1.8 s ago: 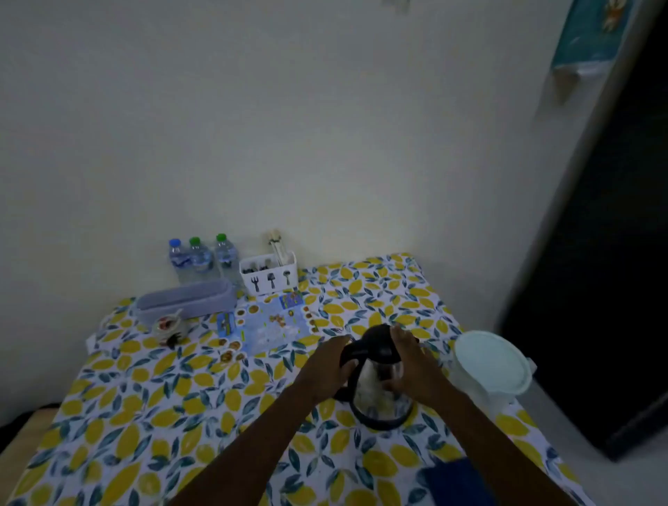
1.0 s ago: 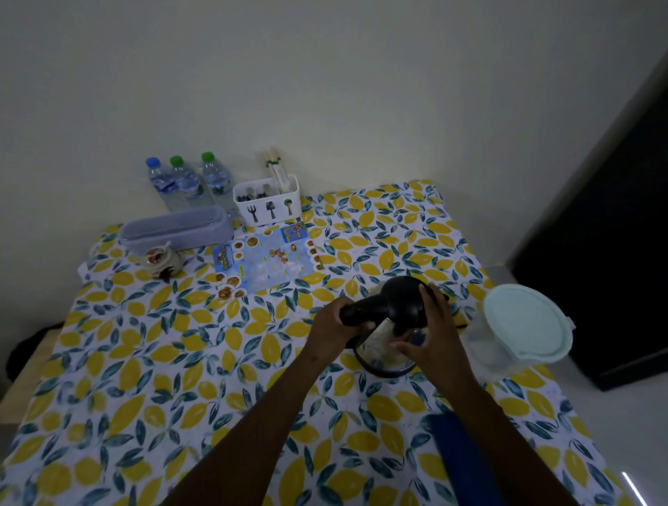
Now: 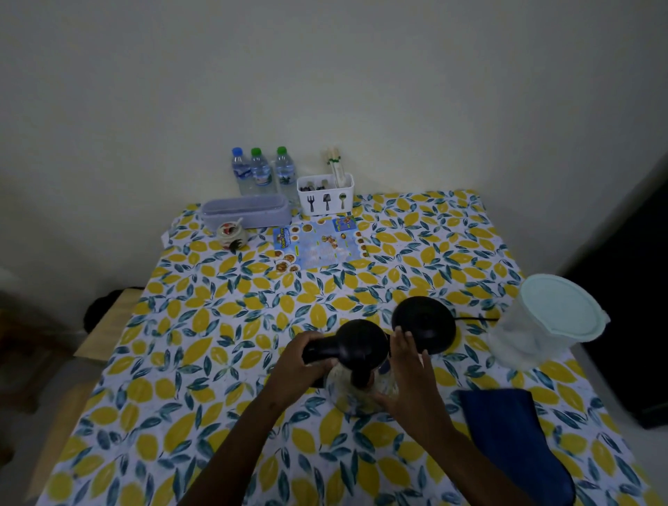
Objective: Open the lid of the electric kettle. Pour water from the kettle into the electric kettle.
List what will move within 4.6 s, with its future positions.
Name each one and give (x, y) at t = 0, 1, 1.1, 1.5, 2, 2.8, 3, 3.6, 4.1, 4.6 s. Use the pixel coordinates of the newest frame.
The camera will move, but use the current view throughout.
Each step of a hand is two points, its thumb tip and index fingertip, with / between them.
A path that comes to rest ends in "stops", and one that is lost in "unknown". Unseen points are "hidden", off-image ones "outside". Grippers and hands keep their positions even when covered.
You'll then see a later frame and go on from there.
clear plastic pitcher with mint lid: (543, 322) (543, 322) (543, 322) (543, 322) (543, 322) (543, 322) (542, 317) (524, 333) (465, 337) (433, 326)
left hand: (340, 360)/(329, 344) (303, 341)/(307, 322) (292, 344)/(301, 329) (305, 340)/(302, 314) (462, 368)/(462, 336) (581, 348)/(568, 296) (574, 350)/(565, 300) (567, 360)/(547, 313) (508, 361)/(473, 306) (447, 334)/(415, 298)
right hand: (364, 392)/(394, 333) (369, 394)/(393, 337) (368, 397)/(393, 338) (380, 397)/(398, 348) (518, 411)/(537, 390) (598, 302)/(584, 303) (583, 303)/(573, 308) (575, 315)/(578, 321) (495, 297)/(504, 301) (438, 279)/(445, 278)

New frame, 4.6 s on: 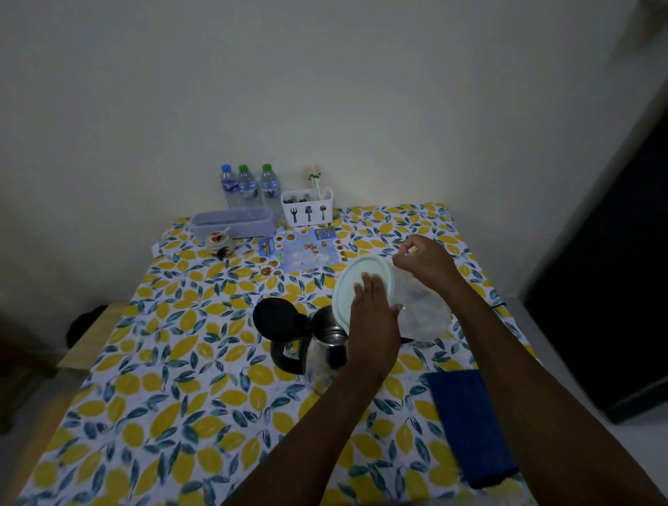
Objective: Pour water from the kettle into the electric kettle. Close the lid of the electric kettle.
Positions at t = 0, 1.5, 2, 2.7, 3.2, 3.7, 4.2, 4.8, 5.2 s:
clear plastic pitcher with mint lid: (391, 300) (391, 289) (391, 291) (399, 302) (462, 312) (472, 302) (483, 304) stops
left hand: (400, 301)/(375, 275) (389, 297)/(360, 273) (391, 293)/(359, 274) (413, 305)/(393, 275) (472, 326)/(479, 291) (485, 323)/(492, 293) (498, 317)/(500, 293) (421, 347)/(416, 318) (294, 331)/(274, 304)
right hand: (393, 259)/(399, 258) (379, 253)/(386, 248) (378, 253)/(384, 247) (416, 264)/(423, 266) (500, 289)/(504, 293) (510, 285)/(511, 289) (525, 287)/(523, 284) (443, 361)/(466, 319) (361, 375)/(387, 323)

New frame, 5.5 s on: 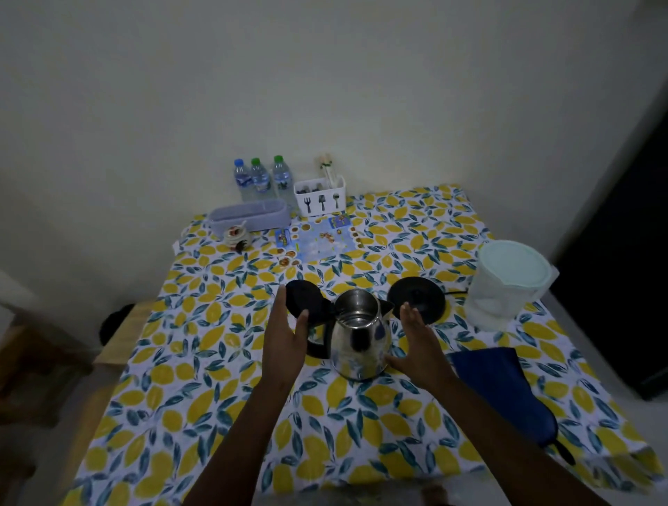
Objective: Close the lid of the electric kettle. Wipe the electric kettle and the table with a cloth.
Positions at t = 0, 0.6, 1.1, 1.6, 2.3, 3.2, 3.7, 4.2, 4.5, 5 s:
dark blue cloth: (504, 392) (504, 392) (504, 392) (506, 397) (472, 367) (356, 309) (368, 304) (386, 329) (385, 347) (356, 360)
left hand: (310, 310)/(286, 284) (374, 317)/(370, 292) (382, 316)/(379, 293) (453, 354)/(448, 334) (440, 336)/(434, 319) (324, 316)/(320, 308) (324, 317)/(321, 310) (335, 314)/(333, 305) (333, 315)/(331, 304) (330, 317)/(327, 306)
right hand: (379, 356)/(404, 305) (375, 350)/(395, 299) (386, 355)/(403, 305) (461, 388)/(476, 353) (472, 368)/(468, 349) (350, 310)/(334, 297) (345, 284)/(342, 288) (395, 304)/(387, 308) (391, 318)/(383, 330) (344, 356)/(383, 352)

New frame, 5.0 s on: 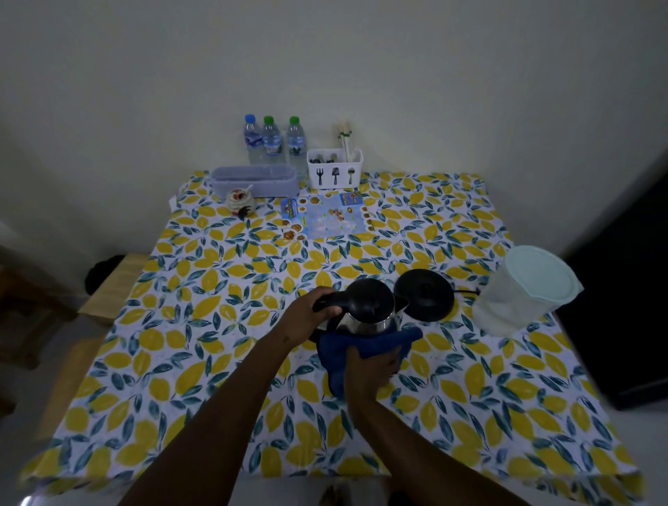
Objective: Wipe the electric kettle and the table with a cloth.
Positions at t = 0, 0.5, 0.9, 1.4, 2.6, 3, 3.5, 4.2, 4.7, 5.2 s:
steel electric kettle with black lid and handle: (366, 324) (363, 318) (352, 282) stops
dark blue cloth: (360, 353) (373, 354) (388, 327) (398, 350) (367, 373) (374, 366) (393, 385) (405, 373) (378, 408) (367, 392)
left hand: (341, 308)/(338, 294) (343, 304)/(337, 299) (329, 271)/(321, 265) (319, 316)/(295, 298) (319, 406)/(291, 362) (307, 430)/(285, 365) (306, 432)/(276, 370) (336, 446)/(308, 375) (336, 444)/(307, 375) (335, 445)/(303, 385)
right hand: (349, 348)/(389, 348) (373, 353)/(386, 333) (391, 324)/(396, 311) (369, 343)/(387, 322) (348, 389)/(348, 364) (354, 375)/(352, 349) (384, 397)/(371, 372) (394, 373)/(389, 352) (368, 422)/(358, 396) (356, 412)/(346, 385)

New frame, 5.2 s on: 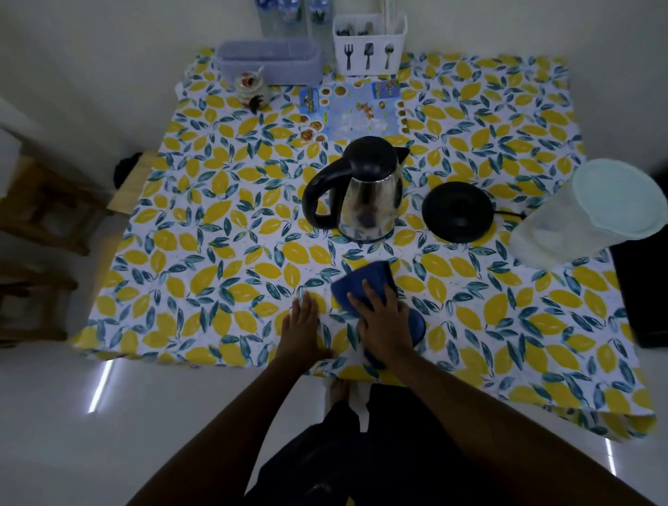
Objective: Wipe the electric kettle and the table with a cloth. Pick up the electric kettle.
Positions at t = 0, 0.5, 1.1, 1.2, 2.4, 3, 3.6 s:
steel electric kettle with black lid and handle: (368, 190) (368, 190) (368, 190) (368, 190) (368, 191) (470, 169) (474, 183)
dark blue cloth: (377, 309) (477, 338) (509, 337) (511, 336) (528, 314) stops
left hand: (338, 353)/(311, 297) (396, 343)/(388, 301) (429, 328)/(428, 292) (429, 319)/(427, 284) (354, 182)/(338, 181) (458, 147)/(439, 142) (463, 159)/(453, 151)
right hand: (363, 327)/(356, 301) (465, 357)/(466, 327) (489, 328)/(505, 309) (482, 324)/(495, 301) (368, 196)/(382, 142) (464, 179)/(509, 115) (471, 189)/(514, 136)

